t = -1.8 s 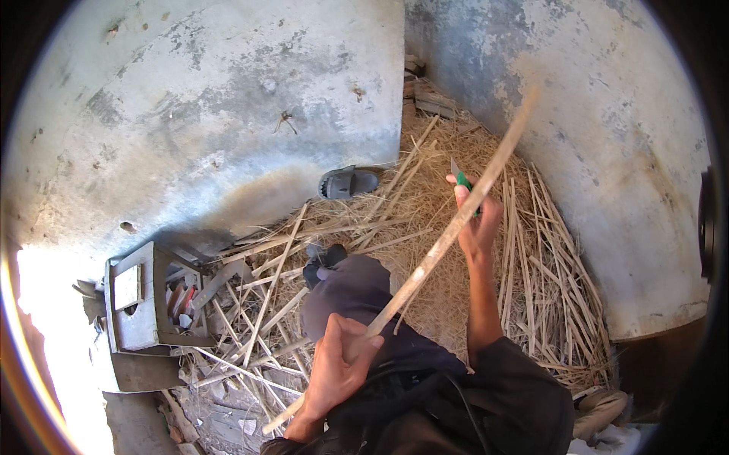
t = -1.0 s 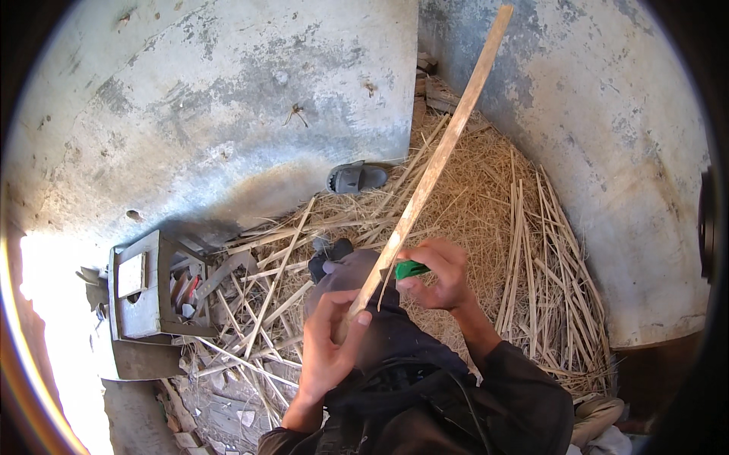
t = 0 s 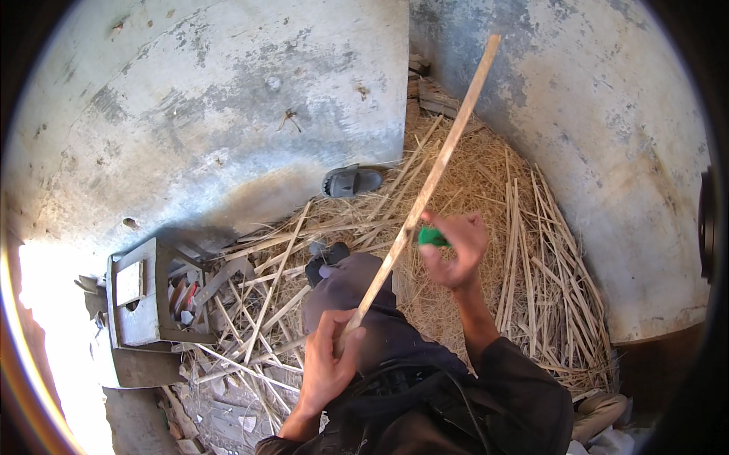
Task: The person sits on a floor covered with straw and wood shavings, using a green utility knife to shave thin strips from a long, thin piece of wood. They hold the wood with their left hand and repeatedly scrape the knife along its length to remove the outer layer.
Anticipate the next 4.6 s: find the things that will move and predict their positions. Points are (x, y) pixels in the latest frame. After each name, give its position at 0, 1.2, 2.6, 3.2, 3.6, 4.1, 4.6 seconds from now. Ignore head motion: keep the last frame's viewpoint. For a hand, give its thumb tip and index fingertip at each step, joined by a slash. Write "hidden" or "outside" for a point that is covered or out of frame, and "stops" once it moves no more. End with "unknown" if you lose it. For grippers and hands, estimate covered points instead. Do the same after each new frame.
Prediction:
long bamboo strip: (423, 199) (405, 237) (411, 154) (409, 156) (413, 154) (417, 157) (417, 157)
green utility knife: (429, 235) hidden (383, 284) (386, 276) (387, 276) (428, 252) (385, 286)
left hand: (361, 330)/(352, 317) (345, 358)/(341, 353) (358, 307)/(337, 293) (354, 305)/(338, 295) (357, 306)/(340, 295) (359, 317)/(341, 307) (357, 315)/(341, 304)
right hand: (422, 242)/(424, 210) (472, 110)/(467, 108) (374, 292)/(377, 274) (376, 283)/(382, 263) (382, 279)/(388, 258) (412, 261)/(417, 244) (377, 292)/(384, 272)

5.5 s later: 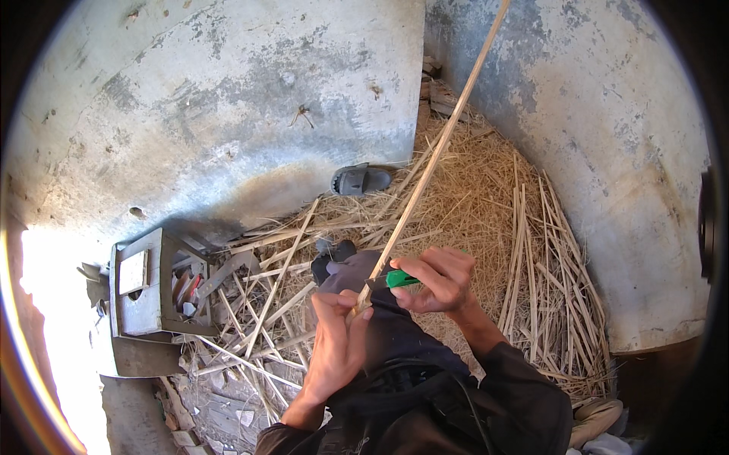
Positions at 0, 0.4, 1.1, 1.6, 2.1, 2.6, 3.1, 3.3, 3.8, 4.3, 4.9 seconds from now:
long bamboo strip: (433, 163) (436, 197) (439, 205) (427, 226) (414, 239) (408, 239) (403, 208) (401, 190) (429, 187) (436, 167) (426, 161)
green utility knife: (399, 279) (458, 218) (449, 224) (481, 173) (488, 134) (478, 126) (473, 176) (446, 212) (446, 222) (425, 258) (396, 283)
left hand: (363, 312)/(350, 304) (368, 323)/(351, 303) (363, 324)/(373, 309) (353, 337)/(364, 327) (346, 350)/(356, 341) (341, 350)/(355, 345) (339, 327)/(358, 328) (337, 312)/(355, 312) (363, 311)/(370, 306) (351, 306)/(362, 315) (349, 300)/(362, 313)
right hand: (394, 278)/(401, 260) (449, 223)/(450, 206) (445, 226)/(444, 206) (475, 174)/(474, 162) (481, 135)/(478, 129) (478, 128)/(473, 135) (474, 166)/(454, 161) (441, 207)/(423, 200) (413, 226)/(404, 227) (419, 267)/(409, 246) (391, 288)/(390, 266)

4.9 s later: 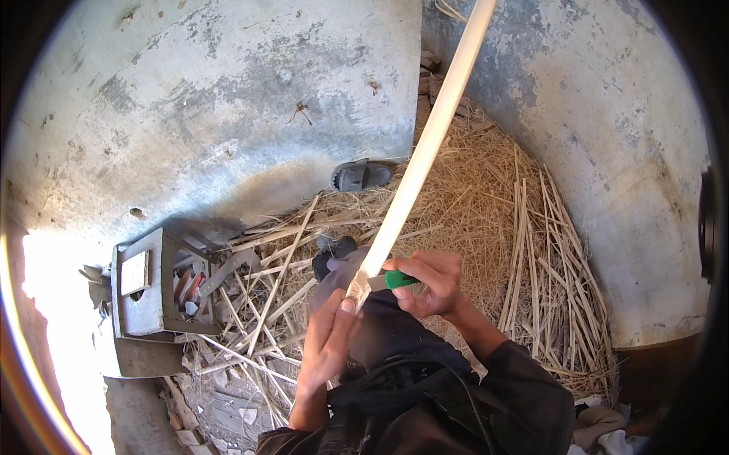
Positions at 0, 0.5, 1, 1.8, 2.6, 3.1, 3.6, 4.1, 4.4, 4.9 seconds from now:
long bamboo strip: (424, 156) (423, 162) (409, 157) (425, 161) (426, 190) (431, 165) (425, 184) (423, 193) (421, 200) (414, 212)
green utility knife: (395, 280) (429, 232) (401, 278) (400, 276) (459, 187) (407, 272) (435, 232) (455, 206) (465, 183) (471, 135)
left hand: (348, 297)/(361, 310) (347, 310)/(356, 332) (340, 307)/(349, 324) (346, 307)/(351, 325) (347, 326)/(350, 348) (344, 317)/(351, 337) (344, 324)/(348, 346) (345, 332)/(347, 352) (344, 337)/(343, 354) (339, 343)/(341, 360)
right hand: (390, 285)/(389, 263) (435, 227)/(434, 207) (399, 280)/(398, 263) (395, 279)/(397, 260) (455, 199)/(449, 190) (398, 279)/(400, 261) (427, 240)/(425, 219) (443, 211)/(442, 195) (458, 184)/(452, 173) (468, 143)/(460, 135)

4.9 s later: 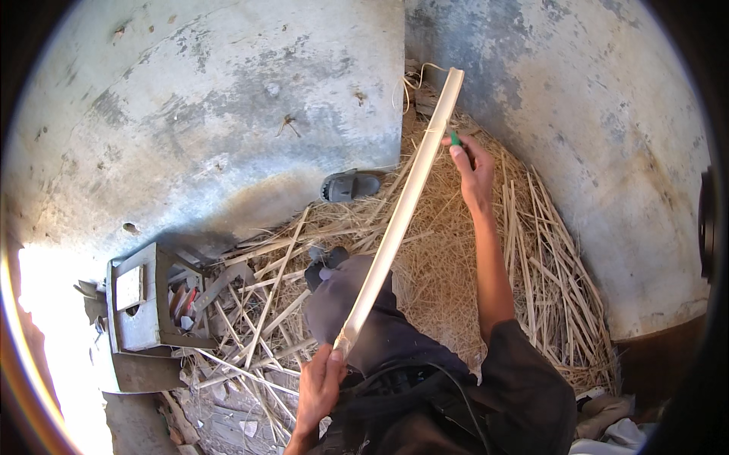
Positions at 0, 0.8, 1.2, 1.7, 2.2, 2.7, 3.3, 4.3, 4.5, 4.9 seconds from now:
long bamboo strip: (402, 218) (401, 220) (400, 181) (423, 159) (415, 159) (471, 244) (409, 173) (404, 184) (404, 208) (388, 204)
green utility knife: (456, 141) (467, 154) (446, 198) (400, 264) (392, 270) (482, 174) (393, 276) (396, 272) (447, 207) (427, 215)
left hand: (335, 350)/(337, 367) (336, 339)/(343, 351) (344, 310)/(348, 312) (357, 299)/(359, 301) (352, 298)/(357, 306) (364, 347)/(370, 350) (346, 317)/(352, 326) (347, 326)/(351, 342) (346, 341)/(351, 355) (345, 336)/(348, 347)
right hand: (453, 149)/(444, 142) (464, 158)/(467, 154) (446, 204)/(439, 198) (393, 272)/(393, 255) (387, 275)/(389, 256) (472, 187)/(467, 184) (387, 284)/(391, 265) (400, 264)/(407, 249) (435, 213)/(437, 204) (417, 222)/(421, 207)

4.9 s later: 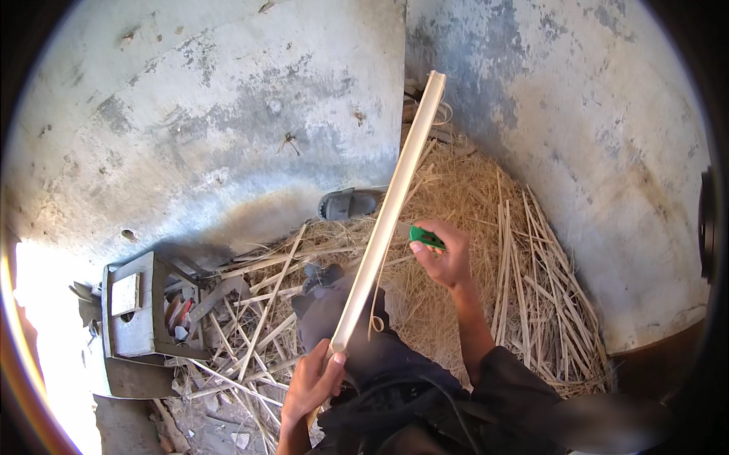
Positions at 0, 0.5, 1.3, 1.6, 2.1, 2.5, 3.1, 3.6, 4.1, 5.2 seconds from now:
long bamboo strip: (385, 225) (415, 218) (417, 216) (410, 206) (412, 225) (389, 236) (369, 248) (372, 258) (283, 239) (404, 194)
green utility knife: (423, 237) (446, 239) (438, 251) (400, 293) (430, 242) (438, 196) (431, 164) (438, 151) (433, 233) (436, 205)
left hand: (340, 352)/(343, 362) (356, 335)/(355, 352) (359, 332)/(354, 344) (352, 330)/(348, 341) (351, 346)/(342, 360) (340, 353)/(339, 368) (330, 360)/(330, 374) (326, 369)/(324, 382) (288, 332)/(295, 329) (353, 309)/(357, 306)
right hand: (413, 243)/(416, 228) (434, 244)/(435, 226) (430, 259)/(428, 246) (391, 298)/(392, 281) (423, 247)/(425, 229) (428, 200)/(426, 188) (422, 164)/(421, 158) (435, 156)/(433, 156) (427, 232)/(434, 233) (405, 211)/(404, 204)

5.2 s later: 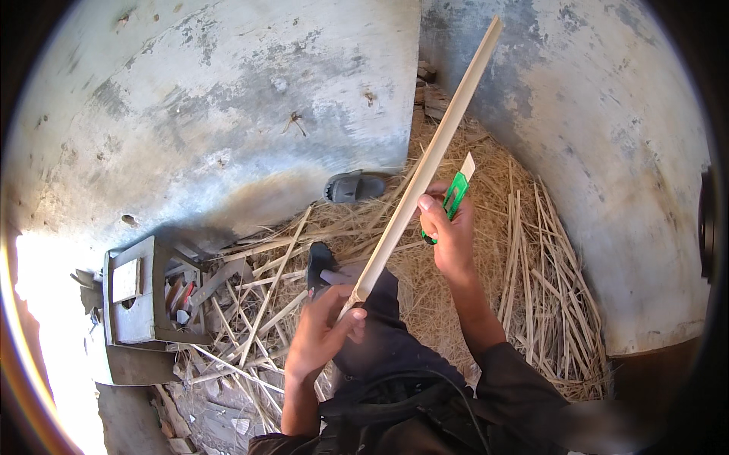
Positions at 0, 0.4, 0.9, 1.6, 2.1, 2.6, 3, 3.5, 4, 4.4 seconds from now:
long bamboo strip: (419, 182) (419, 165) (415, 158) (403, 167) (411, 205) (392, 180) (412, 170) (412, 172) (434, 226) (395, 186)
green utility knife: (453, 196) (416, 252) (385, 278) (380, 282) (482, 171) (411, 260) (379, 291) (390, 282) (486, 185) (403, 274)
left hand: (360, 303)/(364, 300) (349, 301)/(353, 307) (349, 296)/(354, 309) (340, 306)/(346, 321) (337, 333)/(341, 352) (330, 315)/(339, 330) (342, 312)/(346, 324) (347, 315)/(342, 315) (353, 348)/(351, 347) (335, 322)/(338, 328)
right hand: (420, 200)/(419, 193) (404, 262)/(401, 237) (381, 284)/(380, 260) (379, 286)/(378, 261) (481, 183)/(474, 181) (399, 267)/(400, 252) (374, 296)/(377, 278) (384, 286)/(388, 267) (479, 194)/(469, 190) (394, 280)/(396, 265)

